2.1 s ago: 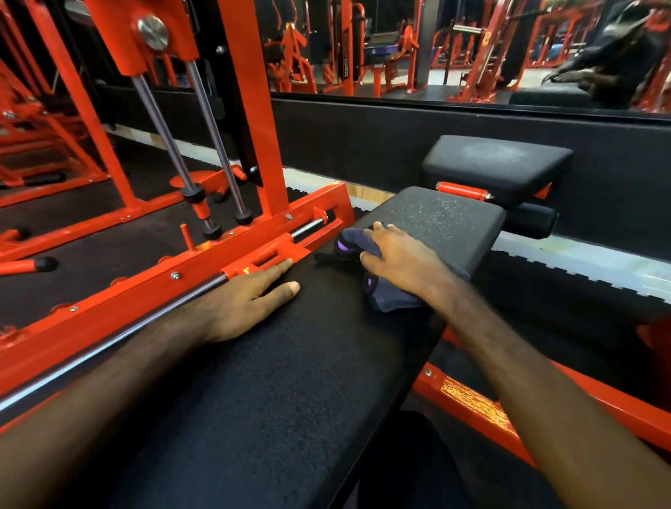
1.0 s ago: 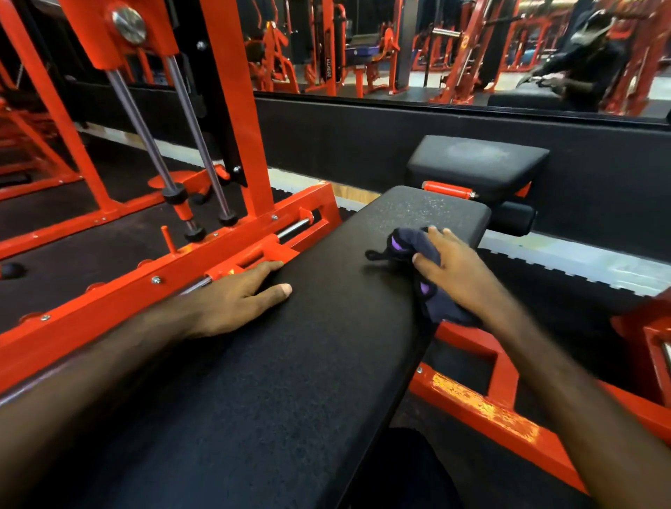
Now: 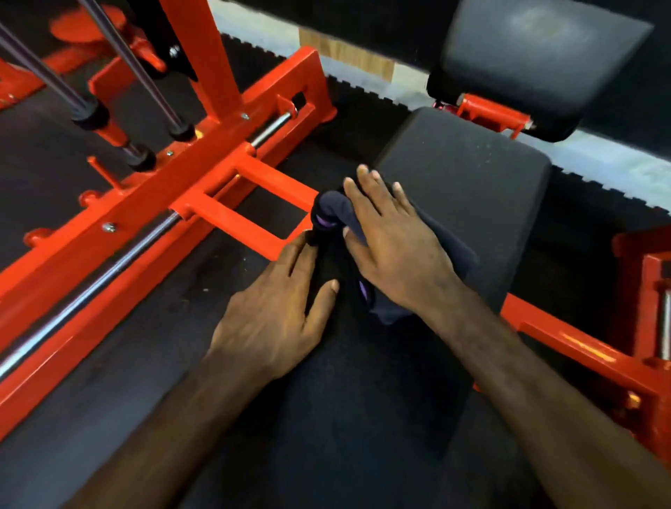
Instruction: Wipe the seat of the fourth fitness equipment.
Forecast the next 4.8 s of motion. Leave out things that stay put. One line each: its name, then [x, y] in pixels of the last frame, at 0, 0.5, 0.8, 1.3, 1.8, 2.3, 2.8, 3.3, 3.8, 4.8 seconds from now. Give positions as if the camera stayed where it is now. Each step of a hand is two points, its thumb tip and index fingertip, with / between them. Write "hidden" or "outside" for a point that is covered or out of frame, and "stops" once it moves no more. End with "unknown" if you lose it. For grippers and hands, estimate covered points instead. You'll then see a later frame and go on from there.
navy and purple cleaning cloth: [386, 252] [378, 239] [385, 251] [407, 264] [442, 270] [467, 234] [486, 227] [454, 219] [406, 220] [452, 223]
left hand: [334, 278]/[317, 232] [330, 281]/[310, 236] [330, 280]/[309, 236] [329, 284]/[308, 237] [330, 282]/[310, 232] [328, 282]/[309, 232] [354, 237]/[333, 203] [357, 235]/[336, 197] [352, 235]/[334, 208] [357, 230]/[338, 195]
right hand: [356, 235]/[360, 190] [346, 241]/[351, 194] [343, 243]/[349, 195] [373, 260]/[377, 214] [414, 253]/[417, 204] [448, 221]/[470, 179] [471, 226]/[505, 188] [424, 214]/[436, 174] [376, 214]/[378, 176] [435, 212]/[447, 172]

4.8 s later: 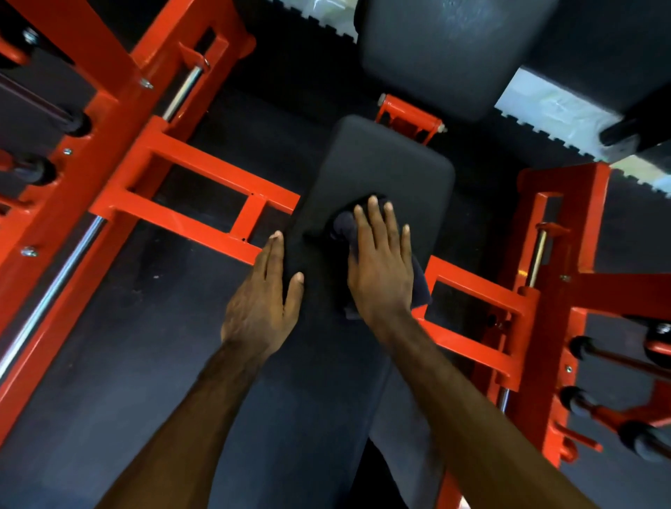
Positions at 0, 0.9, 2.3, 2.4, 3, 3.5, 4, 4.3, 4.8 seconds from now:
navy and purple cleaning cloth: [373, 254] [415, 190] [375, 171] [376, 154] [325, 183] [306, 222] [275, 284] [250, 342] outside
left hand: [296, 275]/[275, 236] [310, 234]/[290, 200] [311, 233]/[293, 198] [310, 234]/[292, 198] [310, 233]/[292, 203] [273, 297]/[252, 275] [215, 385]/[217, 366] [162, 492]/[175, 450] outside
right hand: [360, 246]/[368, 205] [413, 181]/[435, 148] [349, 162]/[360, 128] [354, 140]/[370, 111] [295, 180]/[301, 169] [263, 224]/[291, 215] [223, 285]/[259, 271] [192, 349]/[229, 341] outside

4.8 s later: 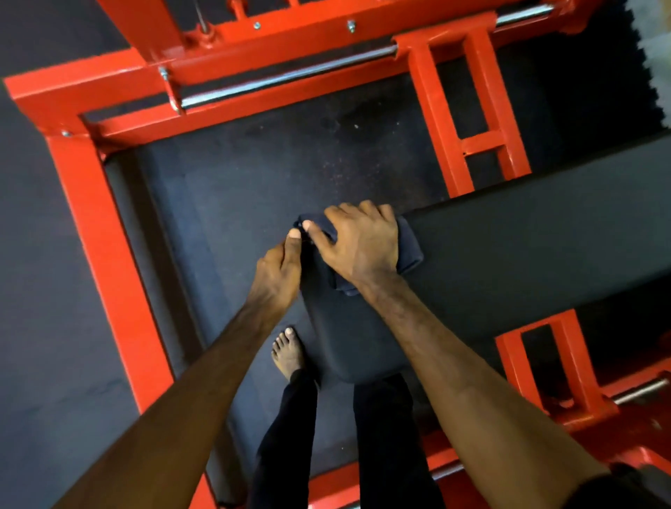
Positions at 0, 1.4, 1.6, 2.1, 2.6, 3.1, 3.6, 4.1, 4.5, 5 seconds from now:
navy and purple cleaning cloth: [362, 250] [351, 376] [358, 393] [348, 373] [423, 359] [471, 340] [592, 295] outside outside outside
left hand: [292, 232]/[307, 250] [347, 256]/[344, 222] [355, 254]/[355, 219] [366, 248]/[364, 215] [383, 243]/[382, 210] [447, 220]/[443, 192] [556, 181]/[547, 165] [627, 154]/[612, 149] [630, 152]/[616, 144] [589, 157]/[577, 146]
right hand: [316, 225]/[336, 231] [326, 378]/[318, 362] [348, 401]/[343, 383] [383, 384]/[394, 383] [441, 368]/[460, 370] [499, 340]/[513, 343] [623, 295]/[647, 295] outside outside [652, 129]/[639, 127]

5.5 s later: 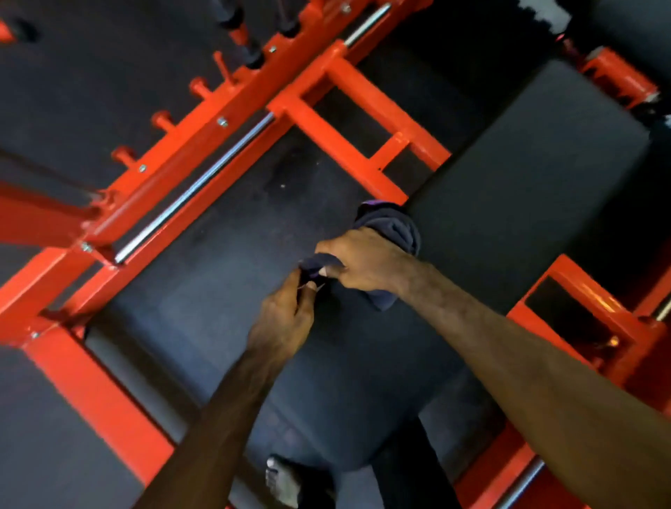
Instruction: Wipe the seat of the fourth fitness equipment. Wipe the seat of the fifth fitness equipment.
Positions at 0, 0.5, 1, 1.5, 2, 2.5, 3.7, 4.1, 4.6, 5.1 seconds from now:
navy and purple cleaning cloth: [372, 247] [68, 491] outside outside hidden hidden hidden hidden hidden hidden
left hand: [308, 284]/[306, 267] outside/[61, 477] outside unknown
right hand: [327, 269]/[330, 265] outside/[19, 486] outside unknown

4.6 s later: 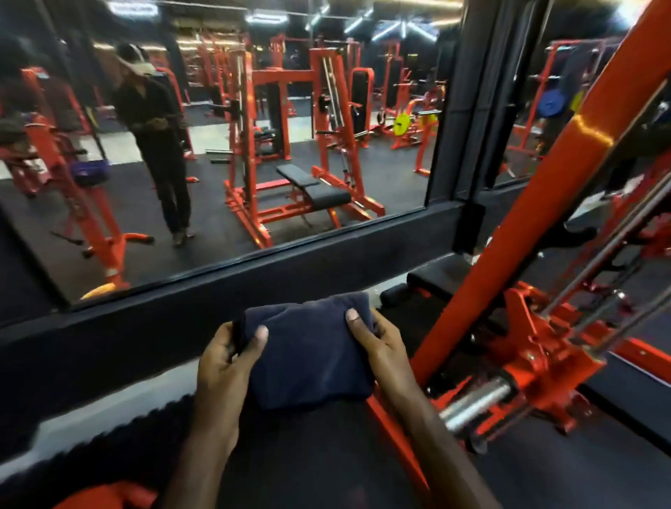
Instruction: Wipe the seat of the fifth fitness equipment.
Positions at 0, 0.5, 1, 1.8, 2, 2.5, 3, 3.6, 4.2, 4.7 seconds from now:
navy and purple cleaning cloth: [309, 349] [322, 243] [347, 227] [415, 220] [429, 237] [461, 282] [472, 282] [482, 281] [478, 274] [473, 271]
left hand: [265, 332]/[265, 328] [305, 223]/[306, 227] [338, 211]/[341, 217] [412, 214]/[411, 215] [419, 235]/[418, 236] [440, 267]/[442, 268] [454, 257]/[451, 254] stops
right hand: [349, 313]/[342, 319] [350, 231]/[349, 232] [370, 223]/[371, 226] [429, 221]/[429, 222] [442, 234]/[444, 237] [467, 276]/[476, 276] [468, 278]/[481, 279] [480, 277]/[491, 279] [475, 269]/[486, 270] [469, 266]/[479, 266]

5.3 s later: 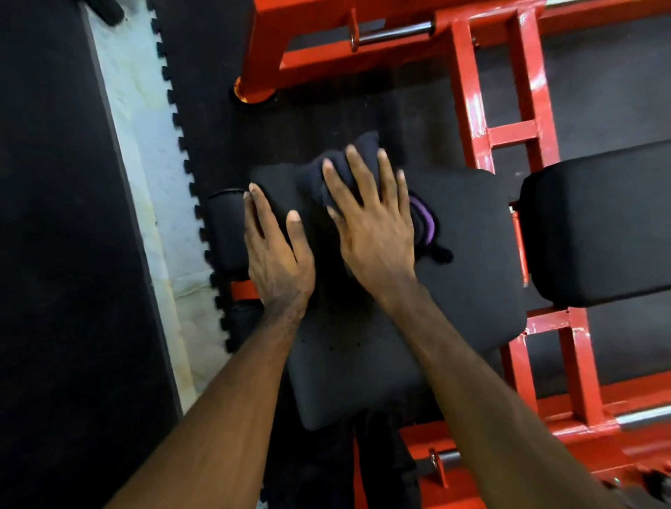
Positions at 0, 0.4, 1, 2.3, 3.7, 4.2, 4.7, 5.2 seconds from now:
navy and purple cleaning cloth: [365, 202] [345, 191] [346, 205] [315, 188] [299, 247] [293, 263] [282, 229] [340, 254]
left hand: [289, 216]/[252, 192] [283, 216]/[252, 191] [282, 216]/[254, 191] [277, 219]/[255, 195] [280, 357]/[277, 338] stops
right hand: [340, 221]/[340, 178] [315, 192]/[319, 148] [329, 193]/[327, 158] [275, 191]/[266, 151] [289, 293]/[270, 283] [254, 293]/[257, 273] [243, 268]/[248, 249] [331, 292]/[296, 251]

